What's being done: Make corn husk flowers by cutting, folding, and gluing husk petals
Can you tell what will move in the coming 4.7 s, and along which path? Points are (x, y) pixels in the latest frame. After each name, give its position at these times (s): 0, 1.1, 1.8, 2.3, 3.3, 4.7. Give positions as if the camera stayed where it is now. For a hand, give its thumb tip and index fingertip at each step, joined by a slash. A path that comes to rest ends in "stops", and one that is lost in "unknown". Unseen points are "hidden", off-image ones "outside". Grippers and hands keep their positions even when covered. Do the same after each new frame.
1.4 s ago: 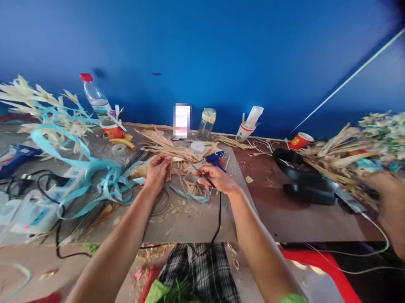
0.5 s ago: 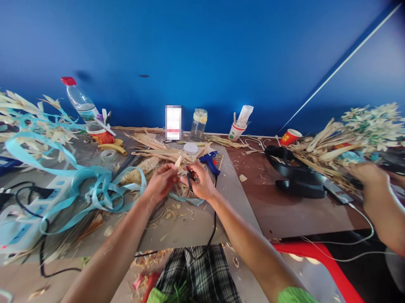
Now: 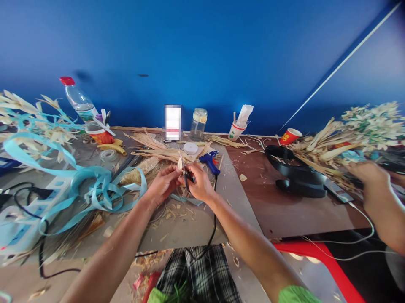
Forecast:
black-handled scissors: (187, 177) (186, 176) (191, 174) (187, 177) (190, 185) (190, 185)
pointed corn husk petal: (180, 163) (177, 162) (173, 160) (173, 158) (192, 165) (224, 151)
left hand: (183, 171)/(180, 172) (180, 170)/(176, 171) (175, 166)/(172, 166) (174, 164)/(169, 164) (182, 170)/(179, 171) (182, 164)/(181, 171)
right hand: (180, 178)/(182, 172) (180, 176)/(181, 172) (192, 181)/(194, 173) (191, 184)/(185, 169) (192, 166)/(191, 172) (227, 152)/(221, 155)

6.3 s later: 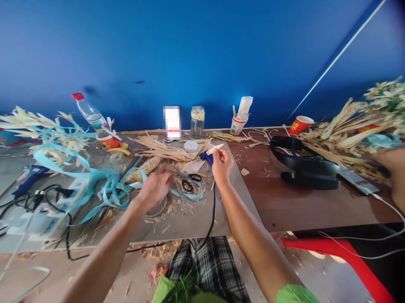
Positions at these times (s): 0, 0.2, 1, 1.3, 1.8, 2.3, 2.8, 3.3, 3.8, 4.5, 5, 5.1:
pointed corn husk petal: (215, 149) (214, 149) (206, 151) (194, 161) (193, 159) (197, 157) (191, 160) (190, 159) (197, 156) (202, 154) (209, 151) (208, 150)
curled corn husk petal: hidden hidden (163, 152) (165, 155) (180, 160) (159, 152) (170, 154) (184, 157) (177, 157) (165, 149) (186, 129) (188, 130)
right hand: (216, 150)/(214, 153) (215, 150)/(214, 154) (206, 153)/(206, 157) (194, 162)/(196, 165) (193, 160)/(194, 164) (197, 158)/(198, 161) (191, 162)/(192, 166) (189, 162)/(190, 166) (196, 158)/(197, 162) (201, 155)/(201, 159) (210, 150)/(207, 154) (210, 149)/(207, 154)

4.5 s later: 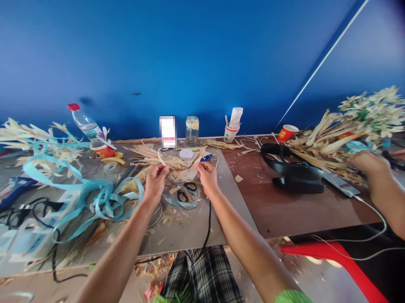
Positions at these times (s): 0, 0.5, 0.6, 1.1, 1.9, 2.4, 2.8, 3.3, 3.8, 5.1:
pointed corn husk petal: (197, 162) (203, 159) (203, 158) (201, 159) (199, 159) (194, 162) (184, 170) (179, 166) (177, 166) (175, 167)
curled corn husk petal: (161, 157) (182, 137) (184, 138) (181, 139) hidden hidden hidden hidden hidden hidden
thin wooden stick: (217, 162) (217, 162) (217, 162) (217, 162) (217, 162) (217, 162) (217, 162) (216, 163) hidden (211, 147)
left hand: (169, 167)/(168, 169) (186, 148)/(185, 149) (187, 148)/(186, 149) (185, 147)/(184, 149) (174, 160)/(178, 158) (183, 174)/(182, 173) (186, 175)/(183, 179) (180, 173)/(178, 178) (179, 173)/(177, 177) (177, 172)/(176, 176)
right hand: (196, 163)/(196, 167) (205, 158)/(202, 162) (205, 157)/(202, 161) (202, 160)/(200, 162) (200, 160)/(198, 164) (195, 163)/(195, 169) (189, 168)/(188, 172) (214, 167)/(217, 170) unknown

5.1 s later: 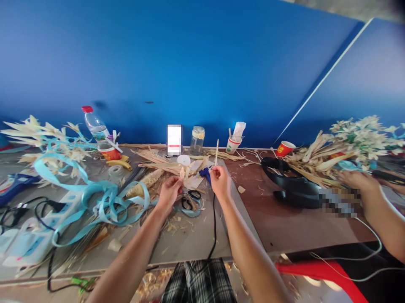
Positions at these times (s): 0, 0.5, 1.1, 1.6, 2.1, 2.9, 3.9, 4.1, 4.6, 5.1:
pointed corn husk petal: (182, 174) (184, 174) (188, 177) (188, 179) (190, 181) stops
thin wooden stick: (216, 157) (194, 156) (190, 170) (184, 175) (184, 176) (190, 173) (183, 177) (183, 178) (185, 176) (187, 175)
left hand: (185, 178)/(182, 183) (185, 180)/(183, 185) (187, 184)/(186, 188) (186, 185)/(186, 188) (193, 185)/(191, 191) (193, 188)/(189, 196) (190, 183)/(188, 191) (191, 186)/(191, 193) (191, 187)/(189, 195) (190, 187)/(185, 195)
right hand: (210, 170)/(212, 170) (201, 173)/(198, 176) (194, 181)/(190, 173) (188, 183)/(191, 192) (189, 179)/(193, 191) (195, 177)/(203, 192) (190, 177)/(193, 194) (190, 178)/(197, 196) (191, 179)/(199, 195) (194, 177)/(203, 194)

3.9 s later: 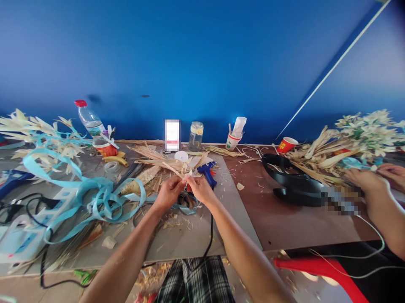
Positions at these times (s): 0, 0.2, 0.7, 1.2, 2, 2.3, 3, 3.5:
thin wooden stick: (179, 174) (179, 175) (180, 173) (182, 172) (190, 171) (208, 169) (180, 171) (178, 173)
right hand: (186, 174)/(190, 191) (187, 175)/(194, 194) (187, 176)/(195, 192) (190, 174)/(199, 192) (194, 171)/(201, 189) (208, 162)/(208, 181) (187, 175)/(188, 190) (186, 177)/(189, 191)

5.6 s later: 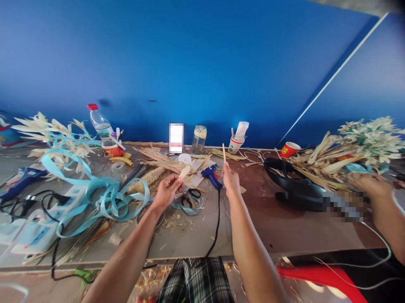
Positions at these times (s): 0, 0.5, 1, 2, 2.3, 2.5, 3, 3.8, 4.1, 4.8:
pointed corn husk petal: (185, 173) (187, 174) (201, 169) (208, 167) stops
curled corn husk petal: hidden hidden hidden hidden hidden hidden (183, 149) (180, 145) (183, 149) (195, 166)
thin wooden stick: hidden (216, 170) (225, 181) stops
left hand: (183, 179)/(182, 184) (187, 180)/(185, 186) (185, 179)/(185, 184) (185, 160)/(186, 161) (184, 161)/(187, 160) (185, 158)/(185, 159) (184, 155)/(183, 158) (182, 150)/(180, 152) (180, 149)/(181, 152) (196, 177)/(193, 178)

